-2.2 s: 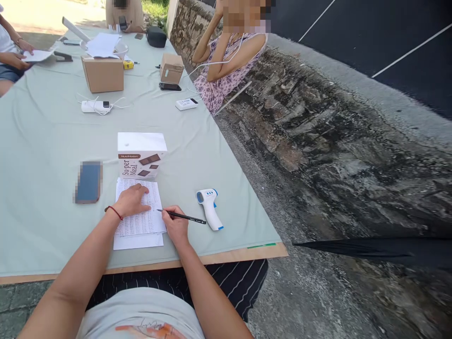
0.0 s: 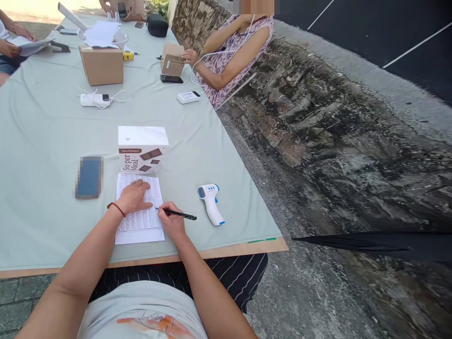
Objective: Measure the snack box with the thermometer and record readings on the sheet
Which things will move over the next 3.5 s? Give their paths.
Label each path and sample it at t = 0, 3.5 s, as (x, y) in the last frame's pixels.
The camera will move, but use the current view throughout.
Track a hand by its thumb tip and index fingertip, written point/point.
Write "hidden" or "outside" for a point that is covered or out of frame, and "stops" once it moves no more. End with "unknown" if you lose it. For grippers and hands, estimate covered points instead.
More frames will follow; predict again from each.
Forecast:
white Super Meal snack box: (142, 151) (152, 150)
black pen: (177, 214) (185, 181)
left hand: (150, 205)/(148, 190) (142, 174)/(125, 151)
right hand: (161, 210)/(160, 212) (178, 166)/(176, 167)

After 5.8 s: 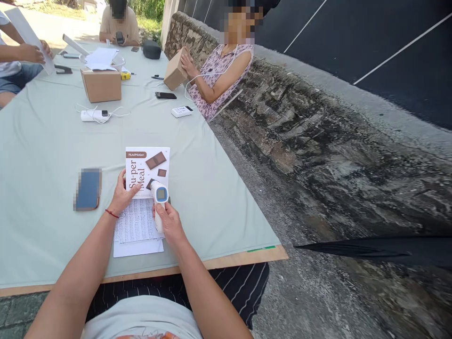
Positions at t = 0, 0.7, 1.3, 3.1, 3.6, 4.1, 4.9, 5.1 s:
white and blue infrared thermometer: (160, 202) (172, 210) (195, 206) (202, 216) stops
black pen: hidden hidden (171, 217) (187, 224) (181, 224) stops
right hand: (156, 203)/(155, 210) (167, 214)/(163, 213) (187, 212)/(187, 206) (165, 222)/(166, 222) stops

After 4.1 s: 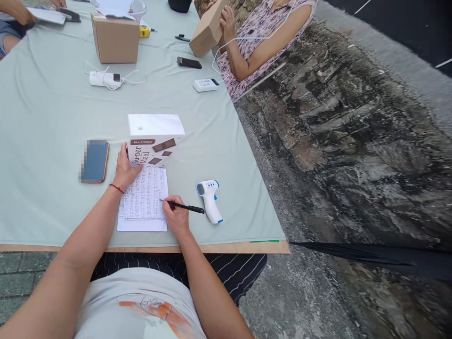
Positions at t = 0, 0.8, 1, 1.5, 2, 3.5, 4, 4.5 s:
white and blue infrared thermometer: (210, 200) (210, 200) (210, 200) (210, 200) (210, 200) (167, 177) (165, 177) (183, 186)
black pen: (184, 205) (183, 205) (186, 206) (184, 205) (175, 210) hidden hidden (180, 221)
left hand: (141, 167)/(129, 141) (141, 166)/(129, 142) (140, 166)/(129, 142) (140, 166)/(129, 143) (144, 164)/(129, 141) (143, 156)/(141, 152) stops
right hand: (165, 202)/(165, 203) (165, 202)/(165, 202) (167, 201)/(167, 202) (166, 201)/(166, 202) (178, 200)/(172, 190) (163, 177)/(161, 186) (159, 179)/(157, 185) (174, 190)/(173, 194)

